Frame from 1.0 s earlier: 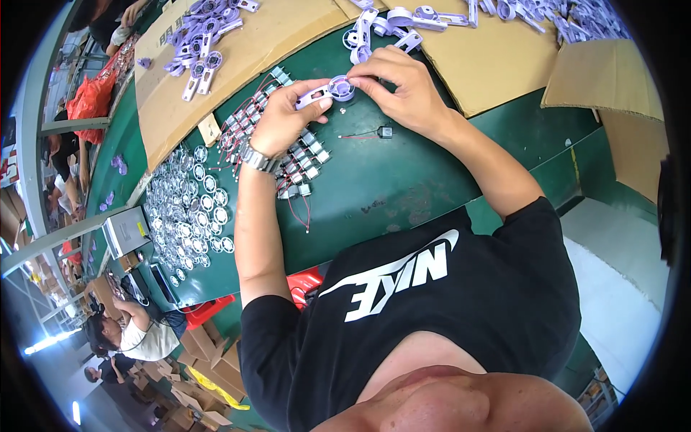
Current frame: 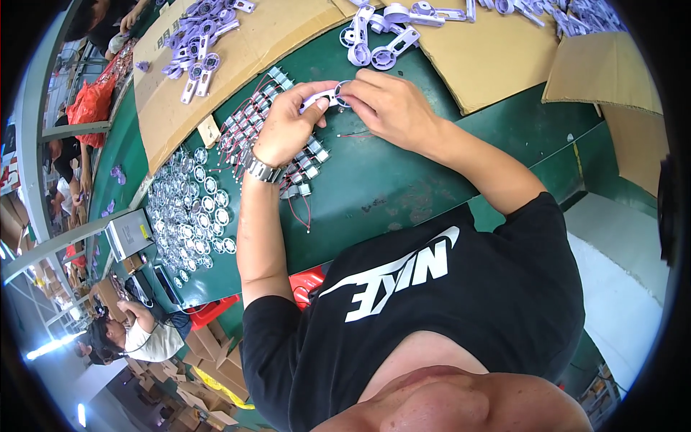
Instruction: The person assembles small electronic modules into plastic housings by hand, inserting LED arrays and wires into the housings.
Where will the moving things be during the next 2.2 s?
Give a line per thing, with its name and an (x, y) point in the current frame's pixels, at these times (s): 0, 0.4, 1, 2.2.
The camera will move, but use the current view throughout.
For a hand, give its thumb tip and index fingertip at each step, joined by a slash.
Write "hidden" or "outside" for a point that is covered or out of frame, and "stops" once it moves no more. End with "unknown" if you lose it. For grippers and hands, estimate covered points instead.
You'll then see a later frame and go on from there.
left hand: (328, 105)/(338, 90) (326, 102)/(335, 90) (320, 92)/(326, 82) (327, 86)/(330, 83)
right hand: (354, 101)/(348, 92) (345, 116)/(343, 83) (351, 99)/(342, 82) (352, 92)/(340, 65)

